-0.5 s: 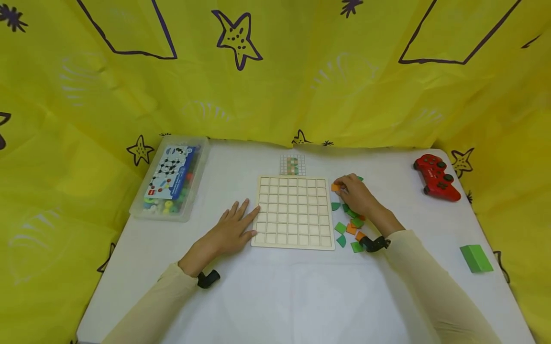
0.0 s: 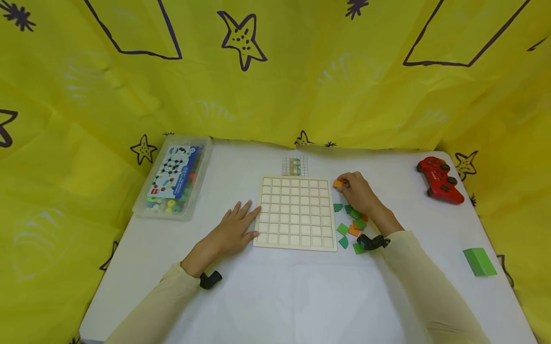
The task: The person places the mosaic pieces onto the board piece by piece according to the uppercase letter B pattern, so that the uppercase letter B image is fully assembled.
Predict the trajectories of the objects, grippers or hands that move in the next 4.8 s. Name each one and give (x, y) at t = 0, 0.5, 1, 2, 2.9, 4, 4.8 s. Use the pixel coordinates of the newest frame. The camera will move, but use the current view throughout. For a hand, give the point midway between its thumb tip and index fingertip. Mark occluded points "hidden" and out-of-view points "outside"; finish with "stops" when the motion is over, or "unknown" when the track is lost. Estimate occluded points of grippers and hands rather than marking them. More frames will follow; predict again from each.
orange square tile: (337, 184) (300, 187) (285, 190) stops
green square tile: (348, 181) (348, 181) (348, 181) (348, 180) (343, 185) (296, 191) (295, 192)
right hand: (341, 183) (304, 186) (289, 192) (344, 177) (347, 185) (301, 193) (321, 184)

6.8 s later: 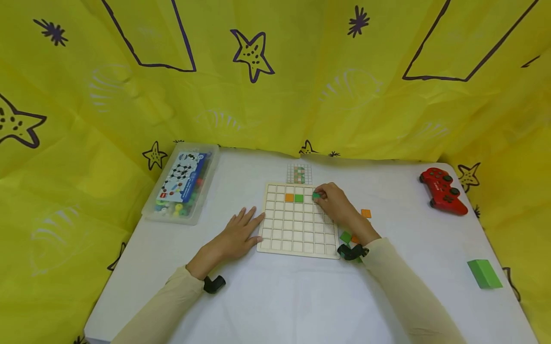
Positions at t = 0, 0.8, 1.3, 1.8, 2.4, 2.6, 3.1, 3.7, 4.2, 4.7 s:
green square tile: (360, 221) (360, 221) (359, 220) (358, 220) (353, 200) (352, 198) (350, 196) (306, 200) (289, 205) (289, 206)
right hand: (319, 196) (310, 200) (332, 199) (363, 222) (359, 199) (356, 197) (353, 197) (310, 201) (293, 209) (304, 205)

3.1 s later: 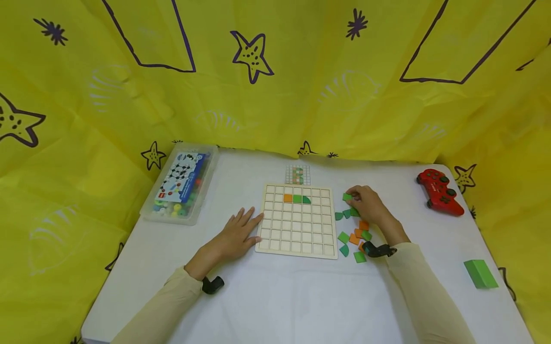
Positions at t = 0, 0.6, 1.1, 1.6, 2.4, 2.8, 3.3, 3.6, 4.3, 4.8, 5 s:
green square tile: (348, 197) (305, 201) (288, 206) stops
orange square tile: (365, 208) (365, 208) (365, 208) (365, 208) (367, 204) (364, 201) (334, 199) (311, 208) stops
right hand: (351, 197) (309, 201) (292, 209) (303, 206) (373, 204) (369, 202) (339, 198) (316, 207) (312, 213) (320, 212) (350, 216)

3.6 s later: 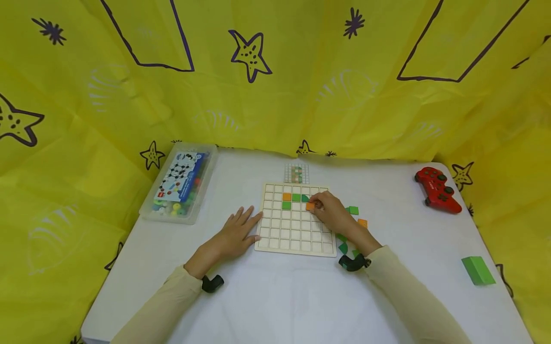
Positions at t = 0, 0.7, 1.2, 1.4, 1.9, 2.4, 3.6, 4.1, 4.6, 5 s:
orange square tile: (362, 223) (362, 223) (362, 223) (363, 221) (364, 219) (366, 209) (287, 213) stops
right hand: (315, 206) (311, 211) (318, 211) (348, 214) (369, 221) (370, 210) (289, 217) (293, 217) (344, 201) (356, 209)

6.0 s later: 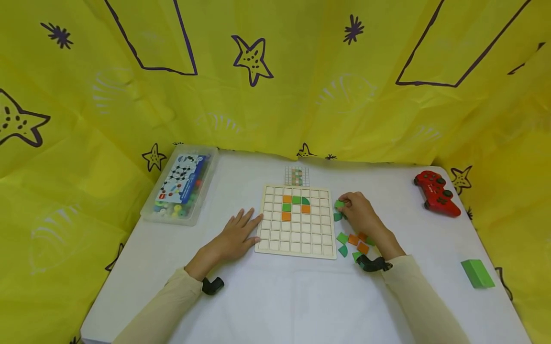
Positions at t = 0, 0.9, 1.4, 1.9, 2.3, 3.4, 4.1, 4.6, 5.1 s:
green square tile: (339, 205) (296, 217) stops
dark green quarter-circle tile: (337, 217) (337, 217) (337, 217) (337, 217) (337, 216) (328, 215) (306, 217) stops
right hand: (343, 205) (300, 219) (312, 215) (341, 218) (338, 217) (329, 216) (308, 221) (311, 219) (349, 220)

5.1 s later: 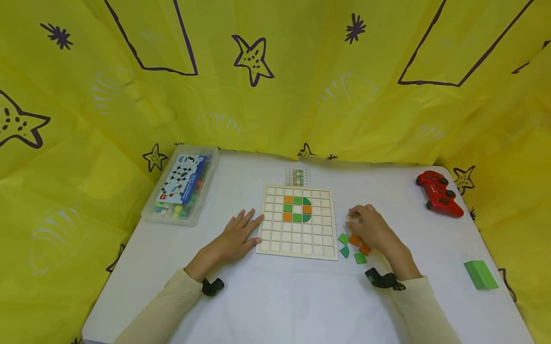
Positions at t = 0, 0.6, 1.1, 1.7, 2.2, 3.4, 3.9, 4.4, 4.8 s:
green square tile: hidden hidden hidden (370, 233) (353, 224) (288, 225) stops
orange square tile: (363, 232) (361, 228) (361, 226) (361, 226) (347, 220) stops
right hand: (351, 221) (365, 229) (369, 227) (375, 234) (357, 225) (290, 230) (319, 213) (352, 220) (351, 222)

